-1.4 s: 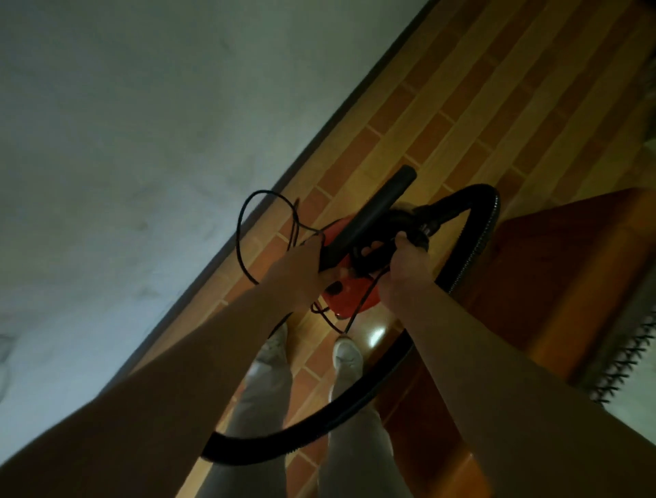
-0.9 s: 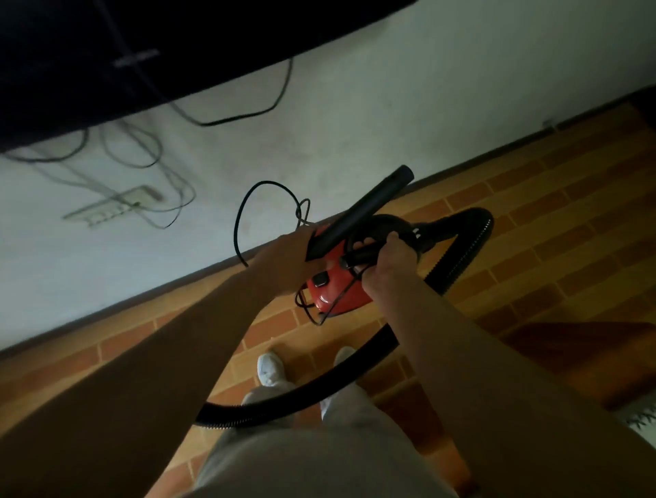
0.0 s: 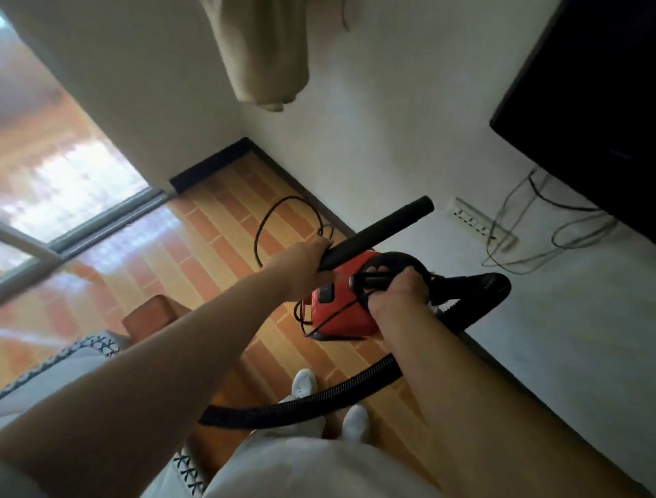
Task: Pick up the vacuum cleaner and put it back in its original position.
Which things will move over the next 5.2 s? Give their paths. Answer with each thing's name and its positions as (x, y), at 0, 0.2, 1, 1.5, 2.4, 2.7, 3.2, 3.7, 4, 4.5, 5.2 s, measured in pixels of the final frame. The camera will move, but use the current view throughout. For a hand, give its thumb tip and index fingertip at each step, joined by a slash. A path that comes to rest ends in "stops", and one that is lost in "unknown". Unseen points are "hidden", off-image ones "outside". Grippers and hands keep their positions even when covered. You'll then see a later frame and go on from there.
red and black vacuum cleaner with hose: (359, 291) (310, 258) (131, 176) (28, 166) outside outside outside outside outside outside outside
left hand: (333, 274)/(327, 256) (281, 243)/(269, 229) (85, 175)/(66, 170) outside outside outside outside outside outside outside outside
right hand: (403, 267)/(394, 266) (346, 224)/(339, 225) (143, 137)/(149, 143) (26, 127)/(22, 134) outside outside outside outside outside outside outside

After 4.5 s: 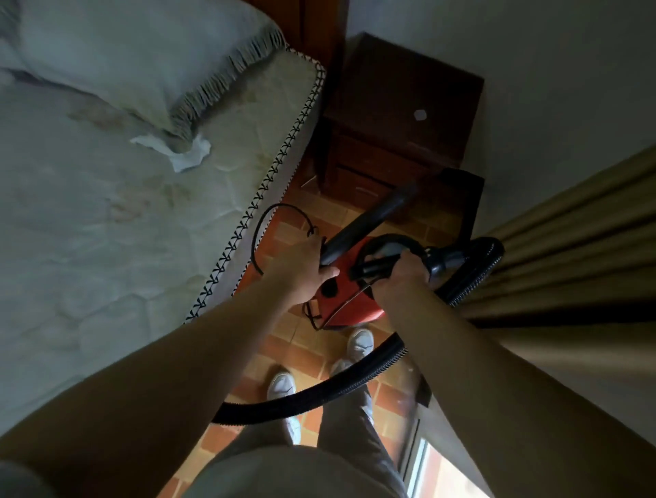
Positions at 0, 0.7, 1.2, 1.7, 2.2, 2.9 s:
red and black vacuum cleaner with hose: (362, 276) (361, 230) (343, 251) stops
left hand: (340, 267)/(324, 250) (344, 233)/(332, 226) (334, 259)/(324, 257) (337, 259)/(327, 259) (332, 256)/(321, 256) (333, 254)/(322, 252)
right hand: (398, 250)/(390, 256) (382, 215)/(374, 217) (349, 234)/(344, 238) (340, 234)/(338, 236) (342, 232)/(338, 237) (342, 231)/(343, 235)

